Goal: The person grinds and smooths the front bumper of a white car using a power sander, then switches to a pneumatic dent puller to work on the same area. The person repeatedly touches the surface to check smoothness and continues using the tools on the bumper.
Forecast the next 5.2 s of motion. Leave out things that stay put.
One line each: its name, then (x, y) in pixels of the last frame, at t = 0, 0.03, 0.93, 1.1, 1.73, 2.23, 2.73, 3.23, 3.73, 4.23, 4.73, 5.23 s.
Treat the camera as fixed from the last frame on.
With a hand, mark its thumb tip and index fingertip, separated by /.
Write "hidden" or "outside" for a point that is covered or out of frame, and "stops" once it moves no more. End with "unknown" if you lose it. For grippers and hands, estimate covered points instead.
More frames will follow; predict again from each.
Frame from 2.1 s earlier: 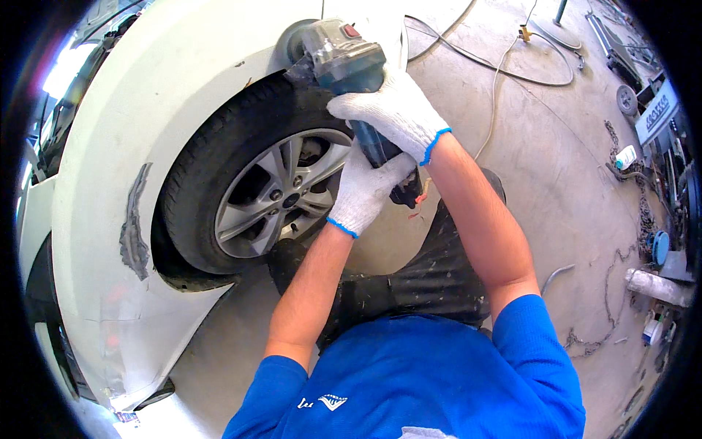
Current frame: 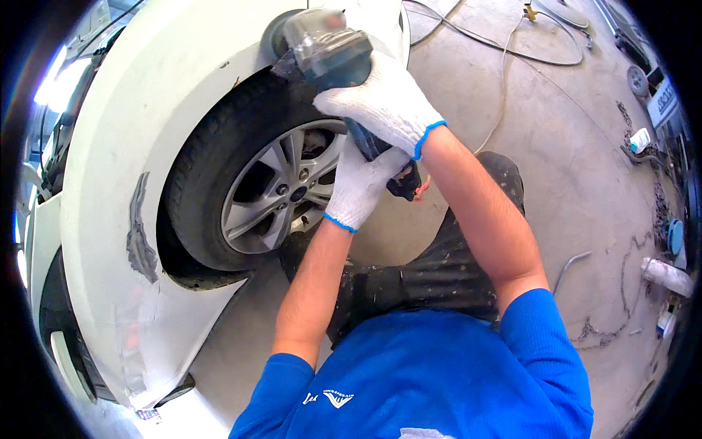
teal angle grinder: (342, 75) (344, 74) (414, 91) (452, 102) (463, 103) (445, 92) (344, 82) (338, 78) (347, 88) (393, 151) (416, 159) (426, 159)
left hand: (407, 146)/(392, 124) (408, 145)/(393, 124) (396, 191)/(381, 153) (269, 162)/(281, 108) (229, 90)/(272, 29) (234, 86)/(274, 29) (91, 160)/(75, 134) (89, 161)/(74, 136) (90, 160)/(74, 135) (245, 110)/(235, 43) (263, 105)/(268, 43) (374, 177)/(362, 153)
right hand: (326, 100)/(333, 79) (328, 99)/(335, 78) (396, 96)/(398, 88) (442, 99)/(440, 99) (453, 98)/(452, 101) (430, 97)/(432, 96) (334, 116)/(342, 91) (328, 110)/(334, 87) (333, 122)/(335, 99) (383, 168)/(385, 160) (406, 168)/(410, 165) (419, 159)/(421, 155)

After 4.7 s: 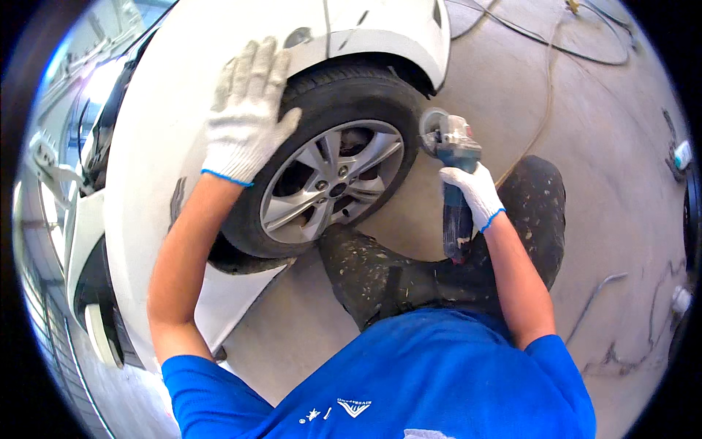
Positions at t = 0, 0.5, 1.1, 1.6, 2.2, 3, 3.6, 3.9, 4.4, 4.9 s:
teal angle grinder: (457, 162) (387, 205) (350, 227) (358, 224) (396, 195) (315, 232) (300, 250) (314, 248) (365, 235) (403, 227)
left hand: (298, 106)/(296, 46) (411, 181)/(400, 155) (467, 255)/(445, 217) (463, 256)/(441, 221) (465, 257)/(439, 224) (262, 213)/(222, 215) stops
right hand: (446, 172)/(451, 168) (460, 163)/(464, 158) (453, 175)/(458, 167) (447, 179)/(452, 171) (441, 182)/(448, 174) (455, 170)/(444, 165) (514, 192)/(461, 180) (512, 194)/(458, 183) (517, 203)/(457, 202) (517, 219)/(457, 211)

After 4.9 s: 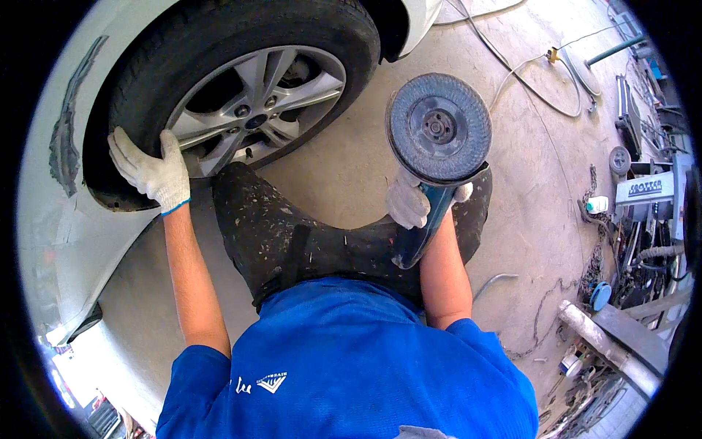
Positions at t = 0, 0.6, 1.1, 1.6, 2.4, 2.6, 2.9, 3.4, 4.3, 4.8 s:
teal angle grinder: (435, 170) (438, 172) (438, 172) (403, 143) (363, 190) (356, 180) (340, 158) stops
left hand: (164, 127)/(121, 124) (164, 127)/(121, 124) (165, 126)/(120, 124) (134, 86)/(122, 83) (155, 76)/(147, 73) (163, 64)/(155, 60) (165, 67)/(149, 59) (167, 66)/(145, 57) (204, 79)/(189, 78) (185, 361)/(186, 334)
right hand: (479, 197)/(419, 174) (481, 199)/(423, 175) (477, 196)/(420, 174) (409, 137)/(397, 128) (347, 202)/(355, 203) (348, 165)/(353, 164) (445, 138)/(448, 132) (441, 166)/(440, 154) (468, 225)/(461, 215) (404, 326)/(405, 321)

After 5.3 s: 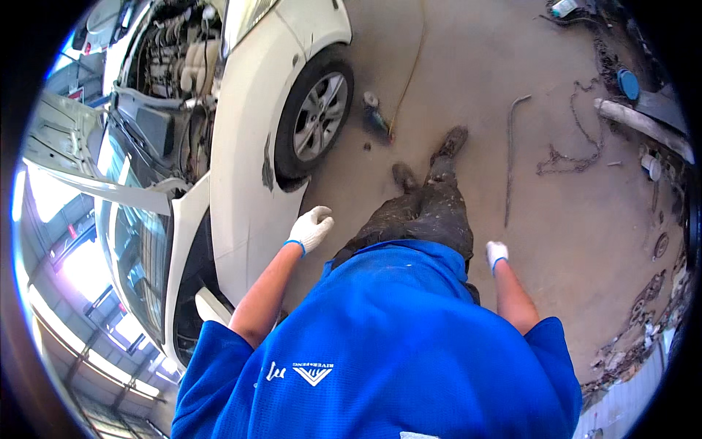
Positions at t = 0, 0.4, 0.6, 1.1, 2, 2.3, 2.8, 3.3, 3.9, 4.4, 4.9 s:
left hand: (329, 221)/(325, 214) (359, 152)/(352, 143) (362, 134)/(356, 126) (422, 57)/(416, 59) outside unknown
right hand: (485, 242)/(484, 244) (491, 210)/(488, 209) (503, 201)/(499, 200) (560, 132)/(556, 131) unknown

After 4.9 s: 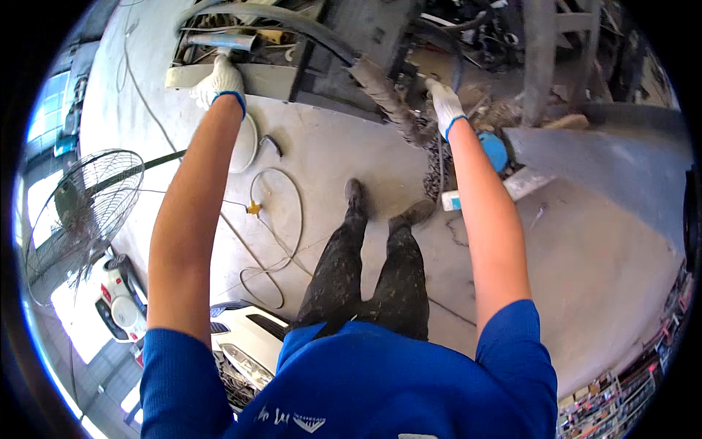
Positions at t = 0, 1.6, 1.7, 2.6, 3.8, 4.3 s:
grey spot welder machine on cart: (313, 55) (364, 156) (353, 173) (369, 223) (323, 280) (341, 325)
dent puller gun with brass tip: hidden hidden hidden hidden (167, 386) (221, 430)
thick grey ground cable with metal end: (444, 46) (444, 46) (444, 46) (444, 46) (431, 180) (355, 307)
left hand: (228, 55)/(205, 90) (216, 180)/(205, 159) (219, 196)/(206, 175) (258, 306)/(235, 288) (253, 312)/(228, 302) (251, 417)/(255, 406)
right hand: (431, 85)/(429, 85) (337, 212)/(338, 205) (318, 233)/(311, 224) (358, 302)/(353, 295) (247, 431)/(238, 419) (311, 421)/(315, 415)

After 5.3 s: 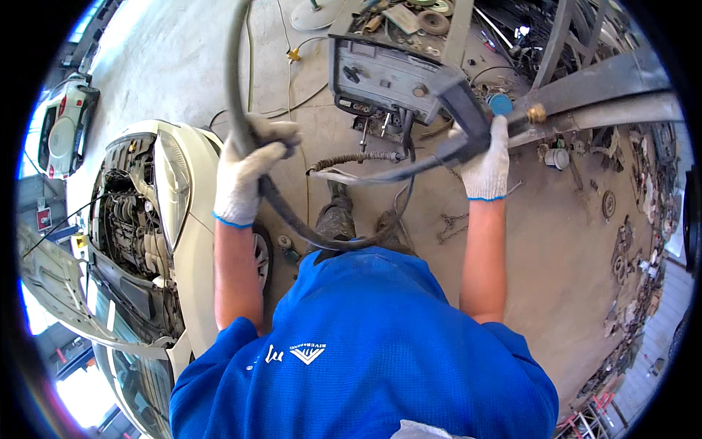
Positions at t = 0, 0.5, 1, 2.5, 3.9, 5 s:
dent puller gun with brass tip: (466, 126) (377, 186) (263, 288) (237, 340) (274, 330) (237, 296)
thick grey ground cable with metal end: (250, 148) (316, 206) (244, 278) (273, 297) (288, 294) (280, 254)
left hand: (276, 145)/(269, 132) (342, 235)/(327, 215) (252, 274)/(249, 245) (283, 328)/(278, 308) (311, 329)/(312, 302) (269, 278)/(279, 286)
right hand: (499, 117)/(477, 112) (349, 173)/(348, 165) (276, 289)/(270, 280) (286, 333)/(287, 315) (299, 316)/(297, 298) (261, 281)/(266, 283)

